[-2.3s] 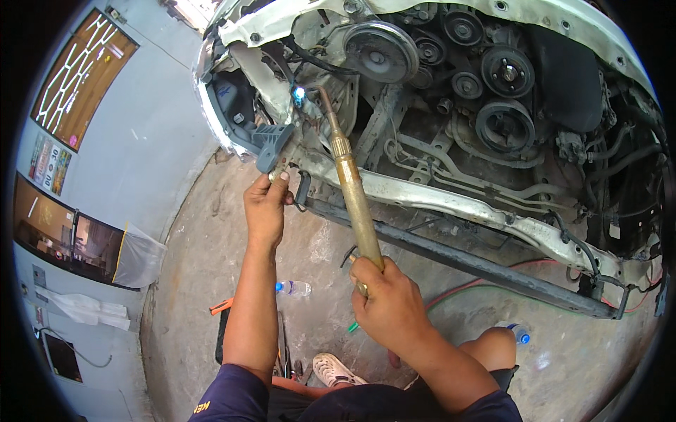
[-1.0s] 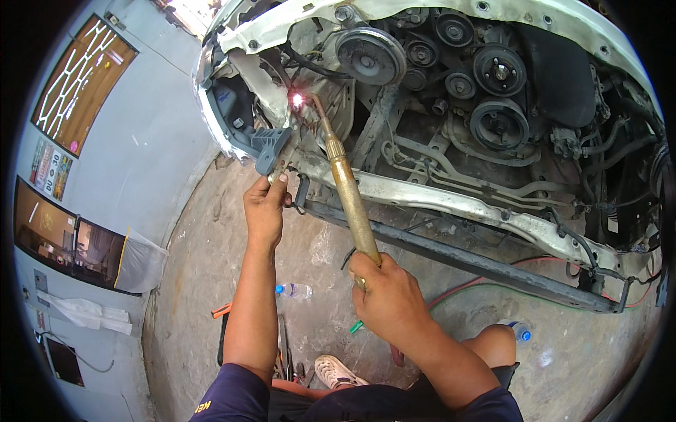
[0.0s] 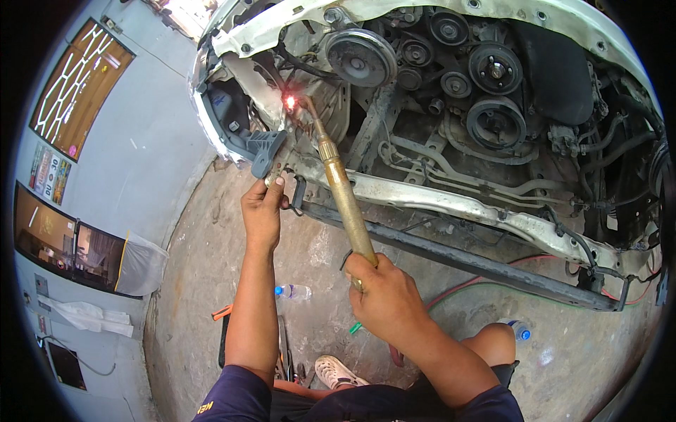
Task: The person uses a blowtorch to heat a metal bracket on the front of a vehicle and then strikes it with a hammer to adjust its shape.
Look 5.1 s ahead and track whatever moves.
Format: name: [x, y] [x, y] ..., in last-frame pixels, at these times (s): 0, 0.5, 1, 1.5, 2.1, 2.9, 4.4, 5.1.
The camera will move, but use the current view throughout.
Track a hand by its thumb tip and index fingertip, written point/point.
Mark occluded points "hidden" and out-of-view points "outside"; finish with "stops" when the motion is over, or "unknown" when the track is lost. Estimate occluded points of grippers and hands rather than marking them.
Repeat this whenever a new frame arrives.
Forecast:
brass gas blowtorch: [342, 193] [342, 193] [342, 193] [344, 192] [343, 190] [342, 190] [364, 208] [344, 194]
right hand: [357, 288]/[357, 272] [357, 288]/[357, 271] [356, 289]/[356, 271] [357, 287]/[356, 271] [359, 285]/[357, 272] [358, 285]/[356, 273] [369, 300]/[369, 286] [354, 290]/[357, 276]

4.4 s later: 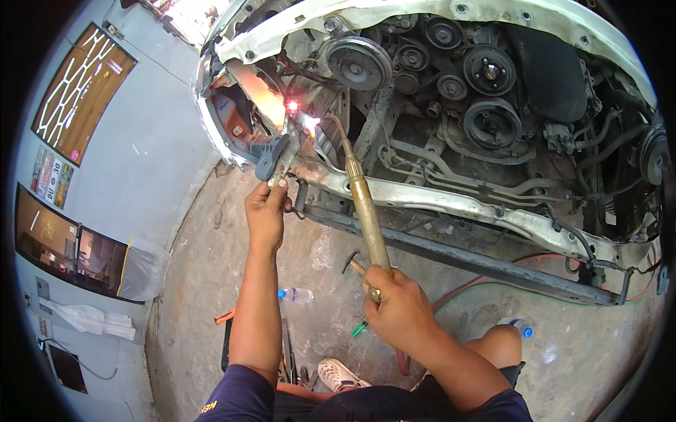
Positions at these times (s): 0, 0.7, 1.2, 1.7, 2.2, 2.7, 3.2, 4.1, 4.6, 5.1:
brass gas blowtorch: [364, 209] [345, 195] [344, 192] [343, 193] [341, 192] [341, 192] [389, 187] [362, 204] [359, 204] [356, 205]
right hand: [371, 298]/[371, 284] [356, 288]/[359, 275] [355, 286]/[357, 272] [354, 287]/[357, 273] [354, 286]/[356, 272] [355, 285]/[357, 273] [384, 279]/[389, 266] [368, 292]/[373, 280] stops

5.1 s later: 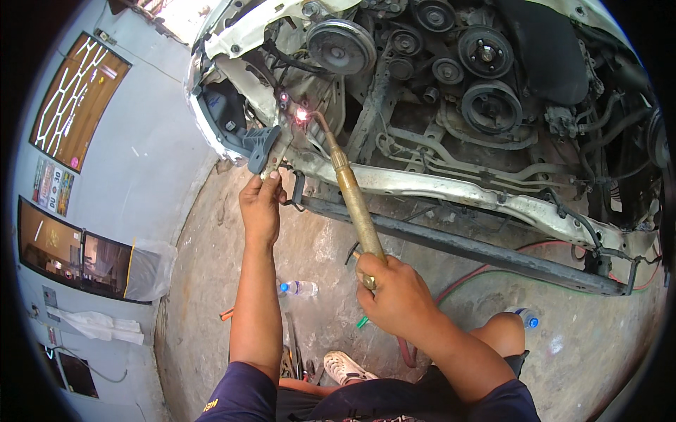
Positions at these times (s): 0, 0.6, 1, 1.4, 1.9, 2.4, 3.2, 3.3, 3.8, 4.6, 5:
brass gas blowtorch: [352, 194] [350, 195] [350, 195] [352, 197] [387, 176] [378, 183] [354, 198] stops
left hand: [274, 174]/[277, 179] [275, 173]/[278, 179] [274, 173]/[279, 174] [273, 172]/[277, 165] [272, 164]/[278, 170] stops
right hand: [366, 286]/[367, 273] [364, 286]/[366, 274] [364, 286]/[366, 274] [364, 286]/[366, 273] [384, 270]/[388, 256] [380, 277]/[385, 263] [367, 290]/[370, 276] stops

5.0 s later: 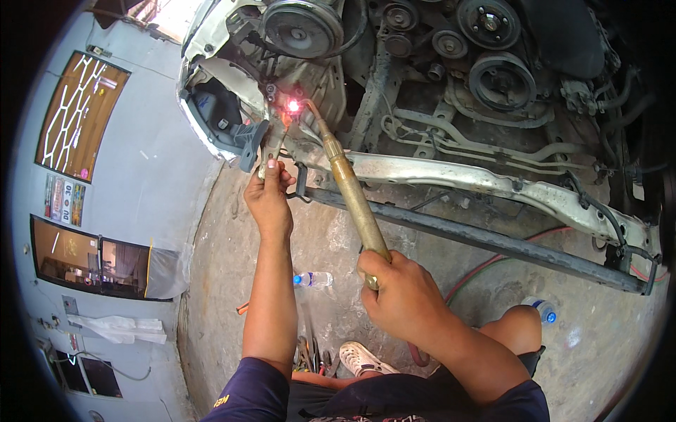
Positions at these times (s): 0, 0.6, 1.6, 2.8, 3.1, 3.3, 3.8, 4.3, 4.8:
brass gas blowtorch: [351, 189] [352, 189] [353, 189] [406, 169] [417, 163] [436, 172] [440, 265] [393, 260] [368, 270]
left hand: [270, 161]/[281, 163] [271, 160]/[281, 165] [272, 160]/[282, 164] [280, 157]/[286, 158] [293, 176]/[287, 167] [279, 228]/[272, 219] [297, 305]/[293, 305] [354, 309]/[354, 309] [360, 306]/[357, 303]
right hand: [368, 288]/[368, 272] [368, 288]/[368, 272] [371, 289]/[372, 271] [408, 273]/[414, 261] [420, 278]/[429, 273] [436, 284]/[449, 285] [442, 356]/[446, 356] [411, 355]/[414, 354] [390, 349]/[387, 352]

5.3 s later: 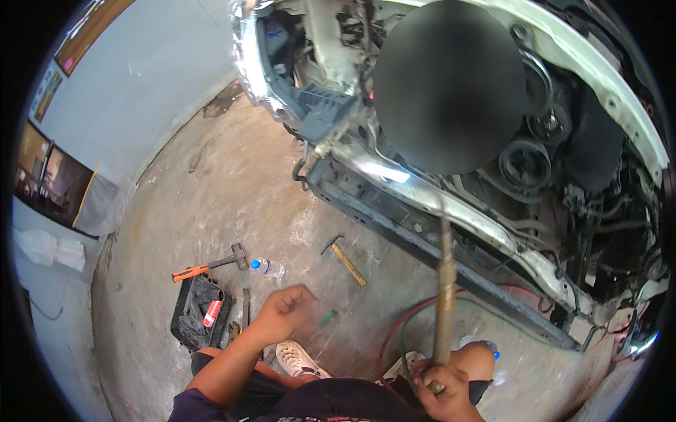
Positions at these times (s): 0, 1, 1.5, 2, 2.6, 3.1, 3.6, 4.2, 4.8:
brass gas blowtorch: [445, 301] [402, 209] [402, 208] [402, 209] [402, 207] [404, 203] stops
thin welding filler wire: [315, 303] [360, 157] [365, 160] [361, 151] [360, 137] [366, 132] stops
left hand: [315, 305]/[312, 310] [363, 173]/[347, 179] [371, 176]/[351, 181] [365, 172]/[345, 173] [359, 167]/[339, 169] [365, 168]/[347, 171] [369, 167]/[349, 171] [366, 164]/[346, 167] [366, 162]/[346, 164]
right hand: [417, 379]/[426, 380] [384, 300]/[388, 288] [388, 298]/[392, 289] [390, 301]/[395, 291] stops

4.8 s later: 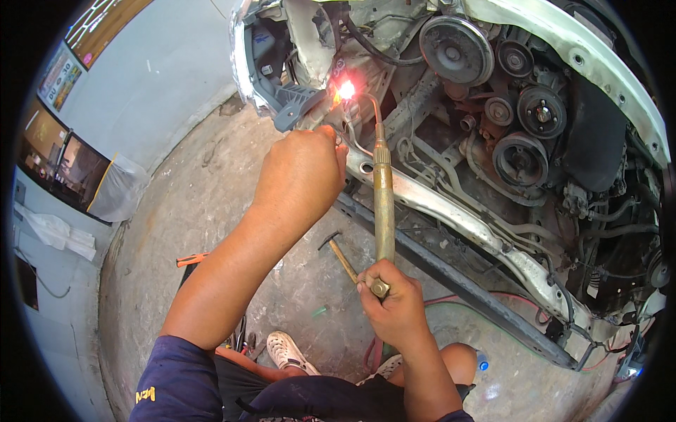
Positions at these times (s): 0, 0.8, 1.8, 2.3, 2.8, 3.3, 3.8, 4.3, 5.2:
brass gas blowtorch: [383, 193] [382, 192] [384, 195] [418, 192] [402, 197] [393, 195] [382, 197] [380, 197] [376, 194]
thin welding filler wire: [338, 121] [333, 117] [323, 116] [313, 209] hidden hidden hidden hidden hidden
left hand: [340, 152]/[323, 154] [340, 148]/[324, 150] [339, 142]/[322, 145] [306, 213]/[303, 207] [304, 140]/[292, 143] [293, 133]/[296, 145] [294, 132]/[298, 142] stops
right hand: [363, 287]/[370, 283] [362, 286]/[370, 282] [363, 284]/[371, 284] [379, 281]/[387, 279] [374, 288]/[381, 281] [368, 292]/[375, 281] [363, 291]/[371, 287] [355, 288]/[364, 281] [352, 283]/[361, 276]

